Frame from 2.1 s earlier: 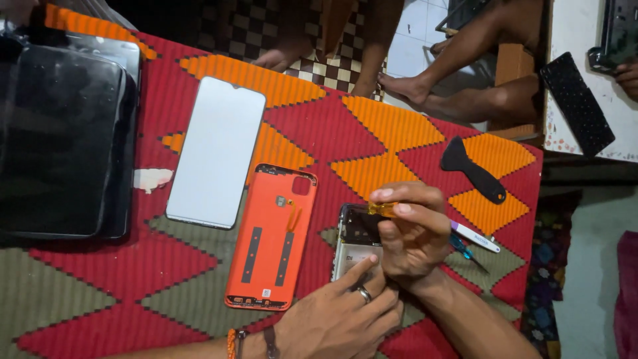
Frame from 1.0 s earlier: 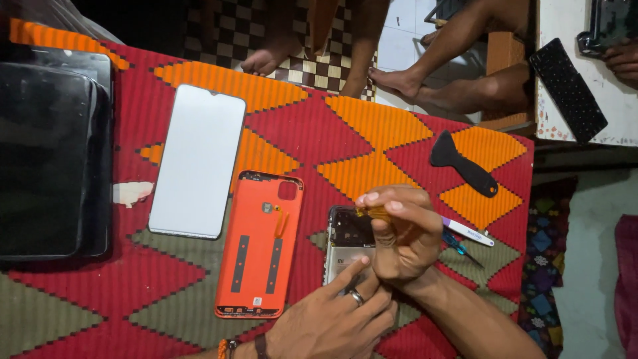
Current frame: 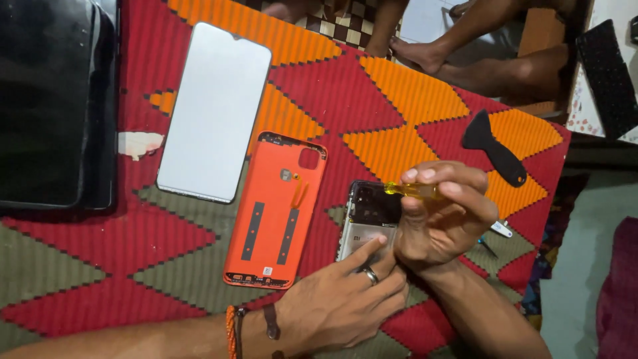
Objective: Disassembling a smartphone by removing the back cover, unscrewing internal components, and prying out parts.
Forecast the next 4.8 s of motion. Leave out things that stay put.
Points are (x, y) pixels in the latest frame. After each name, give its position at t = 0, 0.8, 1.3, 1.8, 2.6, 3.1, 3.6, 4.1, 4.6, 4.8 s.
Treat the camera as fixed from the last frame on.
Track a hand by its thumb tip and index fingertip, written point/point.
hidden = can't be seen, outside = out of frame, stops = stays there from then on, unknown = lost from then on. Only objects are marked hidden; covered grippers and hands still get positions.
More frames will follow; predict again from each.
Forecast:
left hand: (388, 307)/(399, 285) (387, 301)/(395, 288) (384, 306)/(397, 286) (385, 305)/(397, 286) (383, 298)/(397, 285) (382, 297)/(394, 286) (381, 297)/(393, 286) (380, 297)/(392, 286) (382, 290)/(392, 285) (381, 292)/(390, 286)
right hand: (413, 196)/(446, 193) (412, 195)/(437, 194) (430, 197)/(454, 179) (429, 196)/(440, 181) (425, 197)/(436, 182) (404, 196)/(430, 187) (411, 191)/(450, 186) (422, 196)/(438, 181) (414, 190)/(435, 188) (447, 198)/(464, 182)

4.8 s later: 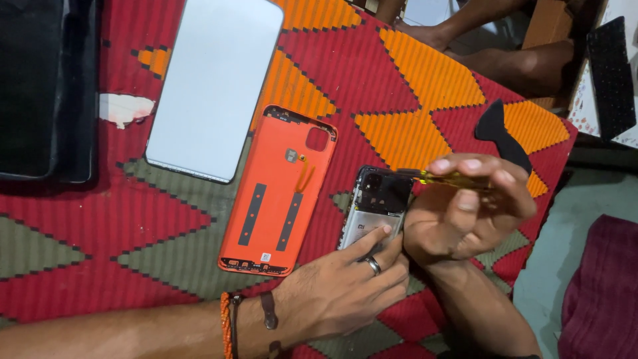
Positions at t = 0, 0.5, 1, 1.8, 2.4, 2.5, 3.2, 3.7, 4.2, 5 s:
yellow-handled screwdriver: (437, 177) (412, 212) (402, 209) (399, 215) (407, 222) (405, 220) (398, 219) stops
left hand: (387, 284)/(395, 278) (391, 279)/(399, 278) (388, 279)/(397, 279) (387, 276)/(404, 272) (385, 280)/(400, 275) (387, 278)/(407, 273) (385, 280)/(396, 278) (386, 276)/(396, 277) (384, 280)/(404, 272) (383, 282)/(403, 271)
right hand: (473, 193)/(495, 177) (437, 220)/(454, 219) (426, 219)/(435, 213) (403, 224)/(430, 221) (400, 229)/(422, 240) (423, 241)/(424, 232) (405, 237)/(425, 237) (407, 224)/(428, 236) (420, 227)/(463, 224) (425, 241)/(439, 230)

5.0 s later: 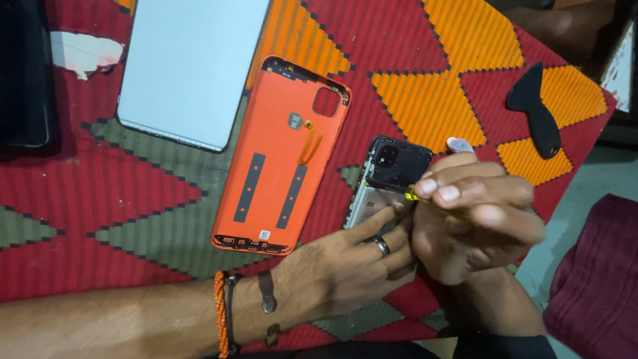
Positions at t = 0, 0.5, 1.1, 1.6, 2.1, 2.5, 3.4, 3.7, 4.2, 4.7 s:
left hand: (394, 266)/(416, 254) (396, 266)/(414, 256) (396, 262)/(413, 255) (397, 263)/(414, 256) (399, 259)/(421, 254) (399, 261)/(415, 255) (398, 260)/(418, 254) (397, 260)/(415, 252) (395, 263)/(416, 251) (392, 265)/(407, 265)
right hand: (459, 230)/(478, 219) (467, 225)/(470, 214) (444, 203)/(502, 205) (465, 210)/(480, 196) (438, 228)/(466, 207) (428, 219)/(470, 202) (460, 214)/(496, 188) (463, 203)/(497, 177) (451, 203)/(478, 185) (405, 204)/(436, 201)

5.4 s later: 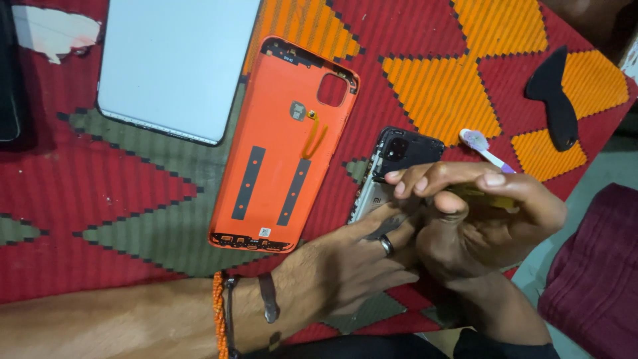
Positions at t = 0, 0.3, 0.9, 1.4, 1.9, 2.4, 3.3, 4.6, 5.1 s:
yellow-handled screwdriver: (457, 192) (456, 194) (461, 210) (465, 213) (531, 217) (524, 210) (468, 199) (564, 239) (572, 250)
left hand: (384, 275)/(428, 260) (381, 290)/(426, 269) (380, 281)/(417, 259) (388, 268)/(423, 256) (390, 267)/(424, 247) (397, 265)/(432, 246) (393, 274)/(446, 252) (398, 276)/(438, 179) (390, 252)/(435, 195)
right hand: (450, 203)/(493, 185) (452, 202)/(467, 182) (452, 210)/(482, 202) (455, 216)/(479, 207) (547, 224)/(554, 214) (532, 216)/(545, 209) (458, 212)/(487, 196) (565, 235)/(599, 238) (576, 249)/(590, 242)

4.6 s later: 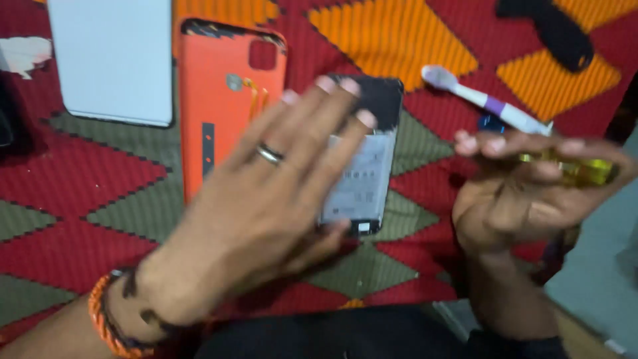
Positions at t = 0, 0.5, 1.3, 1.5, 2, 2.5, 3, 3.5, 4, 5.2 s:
yellow-handled screwdriver: (538, 162) (532, 167) (518, 166) (500, 159) (473, 152) (461, 158) (468, 161) (483, 152) (514, 161) (547, 167)
black motherboard cover plate: (371, 103) (371, 103) (371, 103) (371, 103) (371, 103) (371, 103) (371, 103) (371, 103) (383, 104) (233, 7)
left hand: (356, 226)/(363, 116) (350, 206)/(374, 136) (346, 216)/(366, 119) (347, 216)/(360, 127) (348, 218)/(360, 126) (352, 219)/(351, 123) (348, 219)/(351, 127) (352, 216)/(354, 116) (370, 128)/(398, 84) outside
right hand: (541, 157)/(577, 151) (532, 165)/(555, 155) (518, 166)/(540, 153) (499, 157)/(523, 145) (469, 152)/(493, 138) (452, 161)/(483, 147) (462, 169)/(492, 150) (482, 152)/(508, 139) (517, 155)/(533, 146) (553, 158)/(564, 148)

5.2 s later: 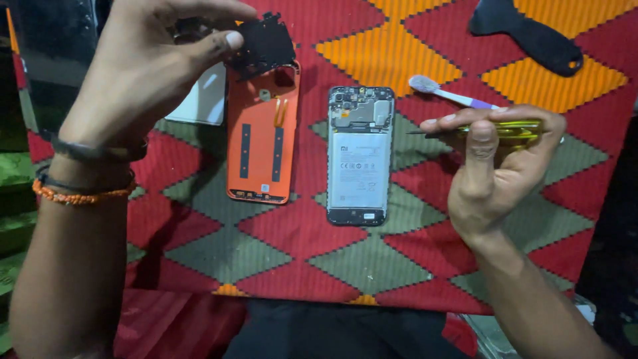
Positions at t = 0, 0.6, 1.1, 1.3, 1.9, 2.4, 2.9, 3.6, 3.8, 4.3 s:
yellow-handled screwdriver: (482, 132) (502, 127) (484, 39) (457, 45) (453, 41) stops
black motherboard cover plate: (261, 46) (357, 54) (360, 68) (363, 65) (367, 63) stops
left hand: (242, 33)/(252, 19) (337, 64)/(329, 59) (336, 65)/(332, 78) (337, 76)/(357, 60) (348, 83)/(361, 55) (347, 79)/(361, 53) stops
right hand: (480, 121)/(496, 116) (508, 117)/(526, 112) (479, 20)/(493, 15) (459, 36)/(475, 28) (451, 33)/(473, 27) (455, 31)/(475, 26) (454, 33)/(477, 24) (452, 32)/(473, 25) (455, 32)/(475, 26) (448, 31)/(469, 25)

